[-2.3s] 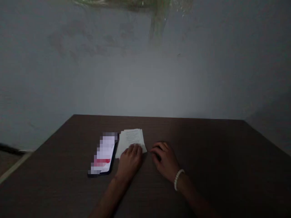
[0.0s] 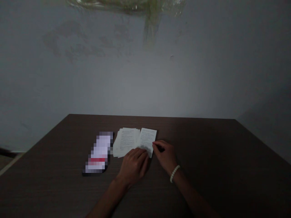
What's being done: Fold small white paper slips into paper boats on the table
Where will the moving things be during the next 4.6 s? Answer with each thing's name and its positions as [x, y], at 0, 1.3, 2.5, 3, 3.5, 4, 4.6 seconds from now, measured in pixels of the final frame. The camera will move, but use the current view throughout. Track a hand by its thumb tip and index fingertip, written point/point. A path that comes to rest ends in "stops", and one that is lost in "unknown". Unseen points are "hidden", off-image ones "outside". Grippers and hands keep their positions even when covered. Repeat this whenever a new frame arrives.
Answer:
white printed paper slip: [146, 142] [156, 139] [153, 144] [152, 144] [153, 145] [154, 144] [154, 148]
left hand: [147, 157]/[149, 156] [132, 148]/[135, 137] [143, 141]/[143, 137] [143, 141]/[143, 142] [152, 151]/[144, 130] [156, 161]/[153, 136] [156, 160]/[154, 137]
right hand: [154, 145]/[151, 144] [164, 141]/[162, 140] [161, 143]/[160, 142] [161, 143]/[160, 143] [161, 144]/[160, 145] [161, 144]/[161, 144] [161, 146]/[161, 146]

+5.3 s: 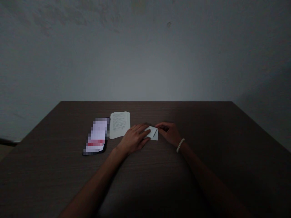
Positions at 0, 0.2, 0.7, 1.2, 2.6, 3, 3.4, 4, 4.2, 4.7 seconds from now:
white printed paper slip: [151, 132] [151, 132] [150, 132] [150, 130] [144, 142] [145, 151] [147, 153] stops
left hand: [149, 139]/[151, 132] [149, 139]/[151, 133] [148, 137]/[149, 134] [150, 139]/[150, 130] [141, 141]/[142, 139] [141, 147]/[140, 143] [142, 149]/[141, 147] stops
right hand: [158, 129]/[155, 128] [158, 129]/[155, 128] [157, 129]/[155, 128] [158, 126]/[156, 125] [146, 137]/[148, 129] [145, 147]/[147, 139] [147, 148]/[149, 140] [147, 149]/[148, 141] stops

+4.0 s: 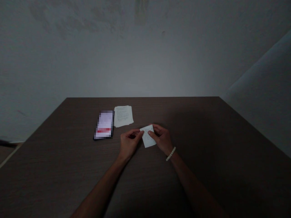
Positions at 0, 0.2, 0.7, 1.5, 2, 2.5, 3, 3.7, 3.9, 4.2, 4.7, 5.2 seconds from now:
white printed paper slip: [148, 136] [148, 136] [149, 136] [149, 137] [149, 137] [149, 140] stops
right hand: [148, 132]/[149, 127] [148, 132]/[149, 126] [148, 133]/[149, 128] [149, 133]/[150, 128] [149, 133]/[150, 128] [150, 132]/[150, 130] [151, 131]/[151, 132] [152, 130]/[152, 131] [152, 131]/[152, 132] stops

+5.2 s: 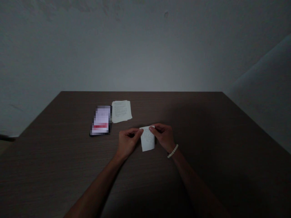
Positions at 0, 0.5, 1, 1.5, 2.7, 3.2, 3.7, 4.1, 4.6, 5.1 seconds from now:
white printed paper slip: [147, 138] [148, 138] [148, 139] [148, 140] [148, 139] [146, 138] [146, 138] [146, 137] [148, 134] [146, 131]

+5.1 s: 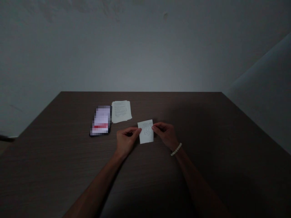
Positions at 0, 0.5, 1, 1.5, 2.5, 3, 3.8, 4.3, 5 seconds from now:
white printed paper slip: [146, 131] [147, 131] [147, 129] [146, 128] [145, 127] [145, 126] [144, 126] [150, 130] [152, 133]
left hand: [142, 129]/[141, 130] [142, 129]/[141, 129] [143, 130]/[142, 131] [141, 129]/[141, 129] [141, 129]/[141, 130] [140, 128]/[141, 129] [141, 128]/[141, 130] [138, 128]/[137, 124] [143, 136]/[146, 132]
right hand: [152, 128]/[151, 128] [152, 128]/[152, 131] [153, 126]/[153, 128] [152, 128]/[152, 129] [152, 129]/[152, 131] [151, 129]/[151, 131] [152, 129]/[152, 130] [158, 125]/[156, 126] [158, 126]/[155, 127]

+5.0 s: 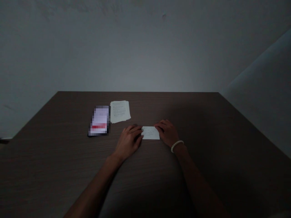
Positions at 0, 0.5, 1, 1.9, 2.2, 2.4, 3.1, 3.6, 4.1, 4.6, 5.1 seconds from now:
left hand: [142, 136]/[144, 132] [144, 138]/[144, 133] [144, 138]/[145, 136] [144, 139]/[146, 136] [145, 139]/[145, 137] [145, 139]/[145, 137] stops
right hand: [156, 126]/[153, 127] [156, 126]/[155, 126] [157, 127]/[154, 127] [153, 133]/[143, 127] [153, 135]/[143, 127] [153, 135]/[143, 127] [154, 135]/[146, 126] [153, 135]/[145, 129] [155, 138]/[144, 128] [158, 135]/[153, 127] [159, 135]/[157, 126]

